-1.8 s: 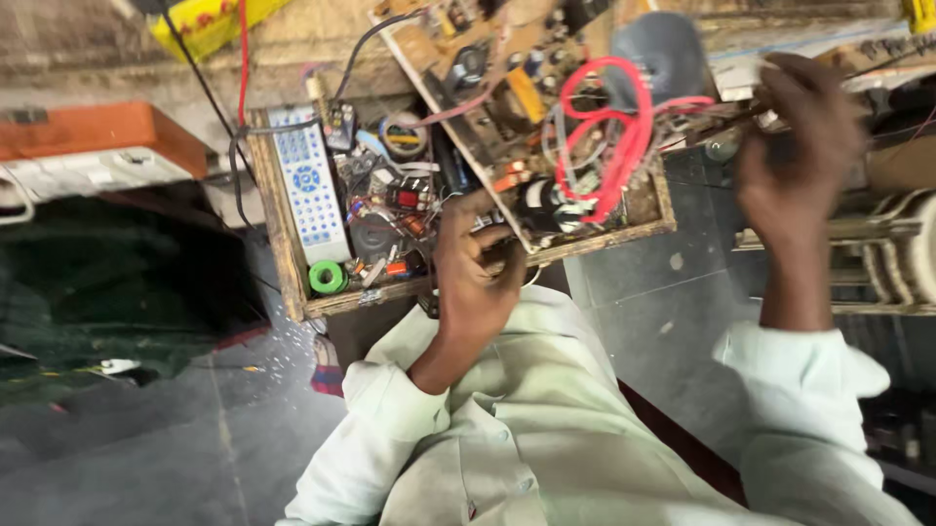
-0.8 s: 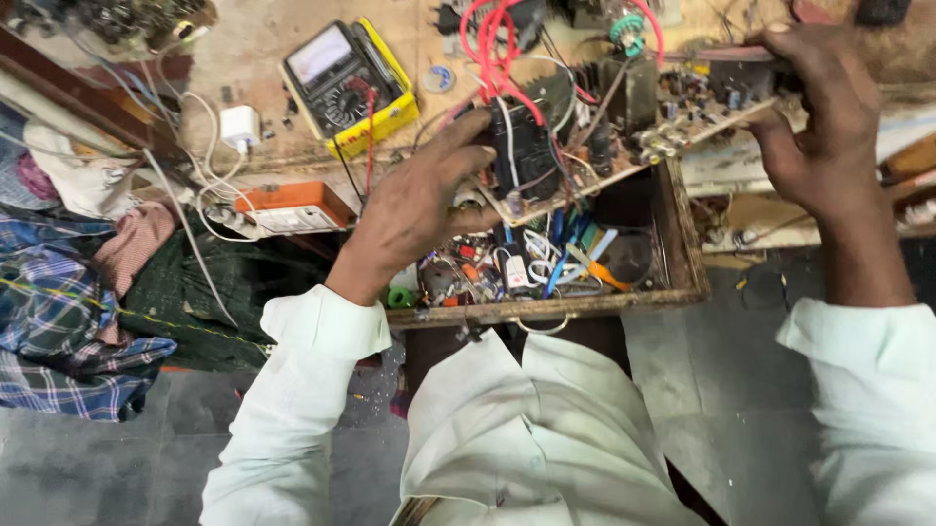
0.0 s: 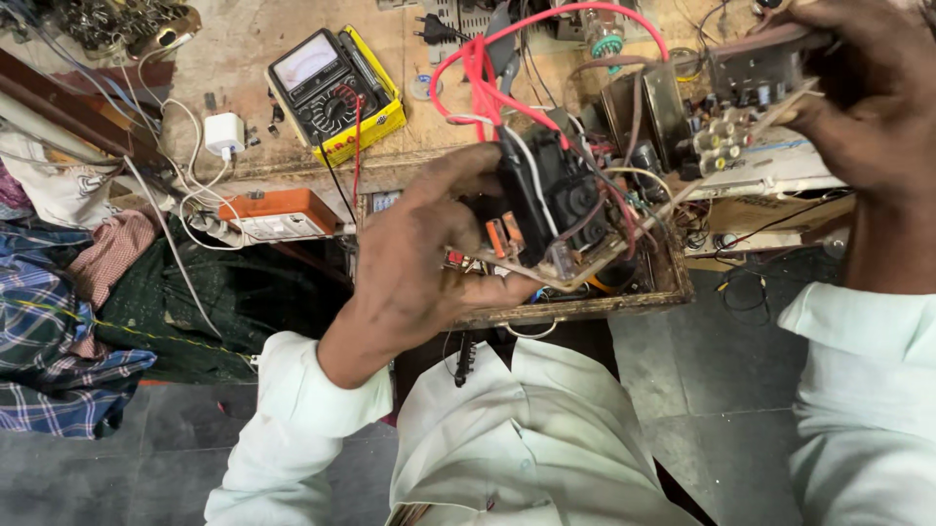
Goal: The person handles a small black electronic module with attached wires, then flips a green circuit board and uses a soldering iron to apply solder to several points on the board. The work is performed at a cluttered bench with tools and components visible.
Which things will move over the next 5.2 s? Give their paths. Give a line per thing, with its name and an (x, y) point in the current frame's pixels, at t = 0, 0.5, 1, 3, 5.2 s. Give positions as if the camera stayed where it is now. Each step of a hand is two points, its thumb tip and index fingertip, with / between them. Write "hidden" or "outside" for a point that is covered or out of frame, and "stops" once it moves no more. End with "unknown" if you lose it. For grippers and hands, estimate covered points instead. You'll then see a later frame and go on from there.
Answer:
green circuit board with components and wires: (636, 168) (553, 208) (536, 189) (546, 209) (554, 190)
left hand: (537, 272)/(466, 239) (453, 175)/(402, 160) (454, 150)/(416, 156) (450, 164)/(445, 168) (345, 269)/(354, 264)
right hand: (770, 105)/(797, 14) (677, 135)/(667, 82) (644, 112)/(655, 76) (498, 134)/(510, 120) (595, 207)/(615, 161)

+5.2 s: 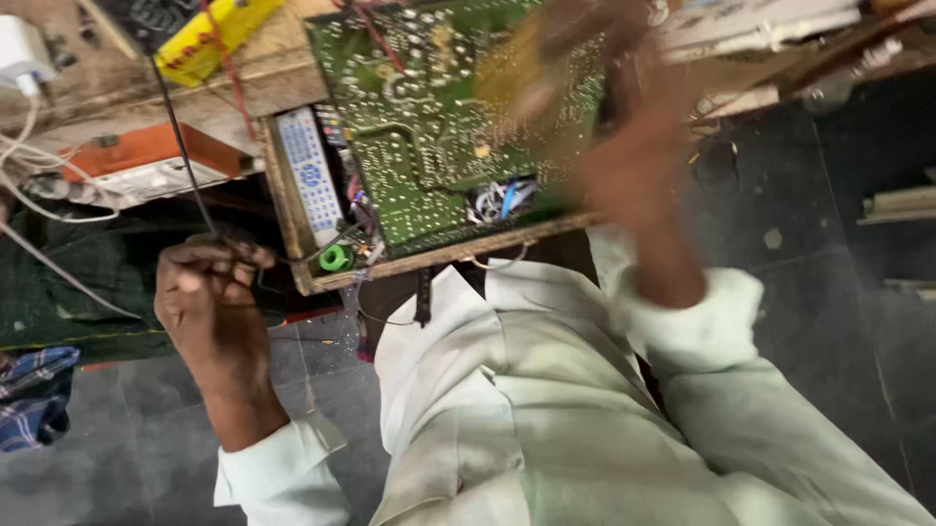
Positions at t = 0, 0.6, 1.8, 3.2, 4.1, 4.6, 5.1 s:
small round yellow flux tin: (509, 73) (206, 222) (112, 486) (340, 170) (297, 181) (297, 113) (295, 123)
soldering iron: hidden hidden hidden (461, 195) (479, 163) (444, 139) (440, 144)
left hand: (196, 278)/(217, 258) (130, 212)/(218, 198) outside/(88, 486) (286, 164)/(334, 128) (239, 177)/(289, 141) (281, 76)/(325, 78) (247, 88)/(315, 89)
right hand: (518, 144)/(539, 68) (314, 349)/(301, 309) (389, 399)/(403, 378) (455, 187)/(443, 174) (491, 160)/(489, 151) (449, 154)/(437, 144) (447, 153)/(428, 147)

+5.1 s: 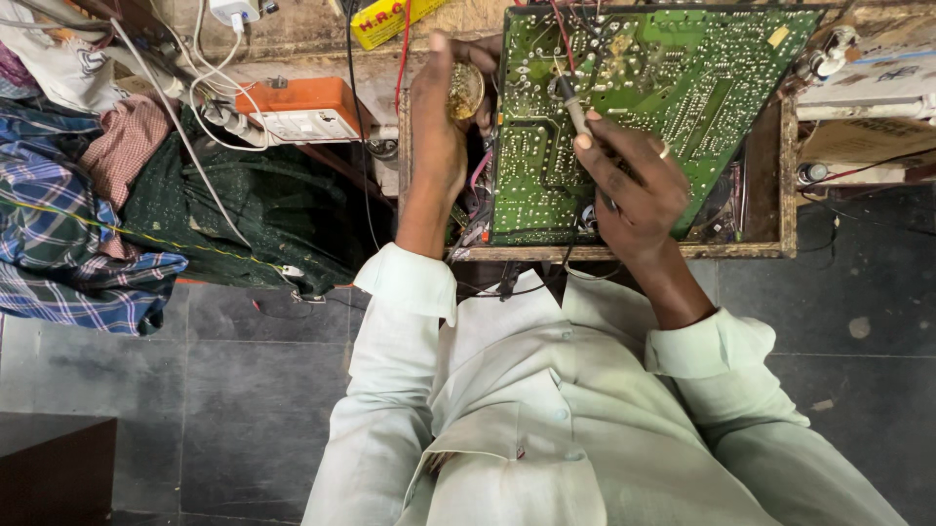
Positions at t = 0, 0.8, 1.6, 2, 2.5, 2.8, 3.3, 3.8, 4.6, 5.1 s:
small round yellow flux tin: (464, 92) (446, 91) (437, 110) (448, 126) (451, 129) (443, 126) (464, 129) stops
soldering iron: (586, 134) (593, 120) (561, 159) (531, 195) (539, 191) (568, 150) (573, 120) (573, 120) (565, 117) (559, 113)
left hand: (441, 52)/(486, 67) (407, 49)/(467, 68) (386, 71)/(452, 81) (394, 89)/(468, 97) (397, 92)/(467, 100) (392, 90)/(460, 97) (417, 85)/(489, 94) (414, 83)/(489, 96) stops
right hand: (588, 146)/(576, 134) (596, 138)/(589, 121) (547, 170)/(559, 149) (522, 202)/(529, 179) (533, 199)/(536, 172) (558, 165)/(565, 146) (584, 142)/(555, 124) (587, 138)/(559, 119) (582, 138)/(555, 120) (560, 138)/(553, 114)

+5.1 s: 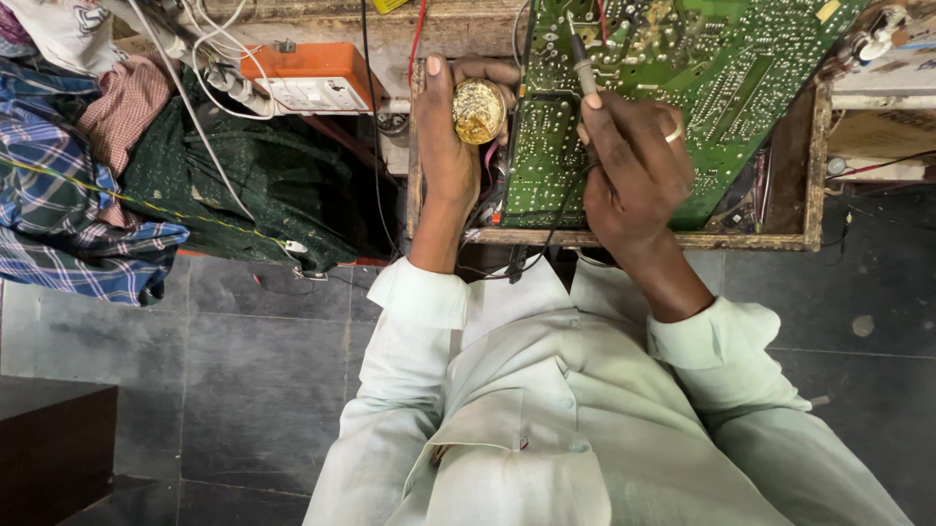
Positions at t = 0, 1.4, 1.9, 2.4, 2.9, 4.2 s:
soldering iron: (592, 95) (586, 101) (582, 119) (592, 134) (554, 181) (555, 184)
right hand: (589, 123)/(586, 96) (591, 123)/(586, 101) (574, 128)/(588, 100) (594, 140)/(597, 124) (554, 188)/(553, 172) (552, 193)/(555, 172)

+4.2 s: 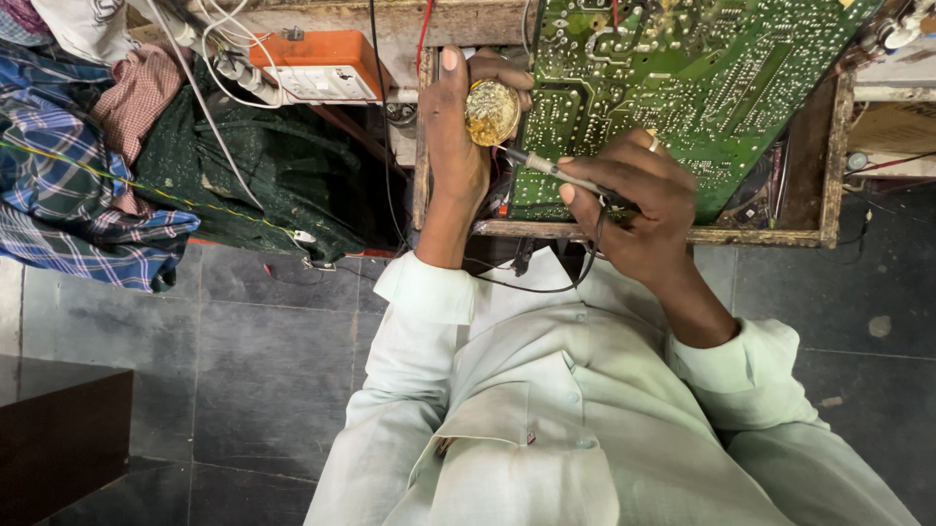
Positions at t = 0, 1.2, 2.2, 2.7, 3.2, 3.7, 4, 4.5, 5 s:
soldering iron: (567, 177) (627, 97) (610, 112) (608, 112) (608, 112) (611, 110) (611, 112) (614, 126) (615, 114)
right hand: (564, 186)/(567, 164) (648, 123)/(621, 96) (619, 127)/(599, 112) (630, 138)/(606, 110) (620, 136)/(608, 107) (625, 135)/(610, 105) (620, 138)/(609, 112) (625, 141)/(603, 125) (642, 153)/(613, 114)

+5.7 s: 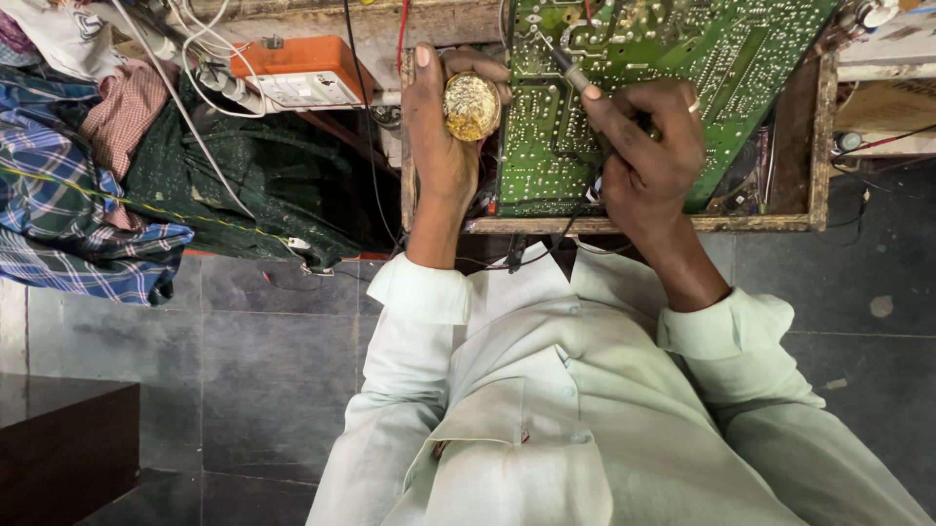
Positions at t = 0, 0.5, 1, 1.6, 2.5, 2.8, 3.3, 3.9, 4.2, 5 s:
soldering iron: (591, 92) (591, 101) (581, 121) (606, 108) (620, 102) (620, 100) (588, 91) (591, 83) (596, 73) (603, 63)
right hand: (602, 114)/(585, 92) (616, 128)/(587, 98) (583, 145)/(570, 127) (603, 124)/(607, 105) (619, 112)/(625, 91) (617, 113)/(623, 91) (586, 100)/(594, 74) (589, 94)/(598, 68) (593, 85)/(604, 58) (604, 81)/(617, 51)

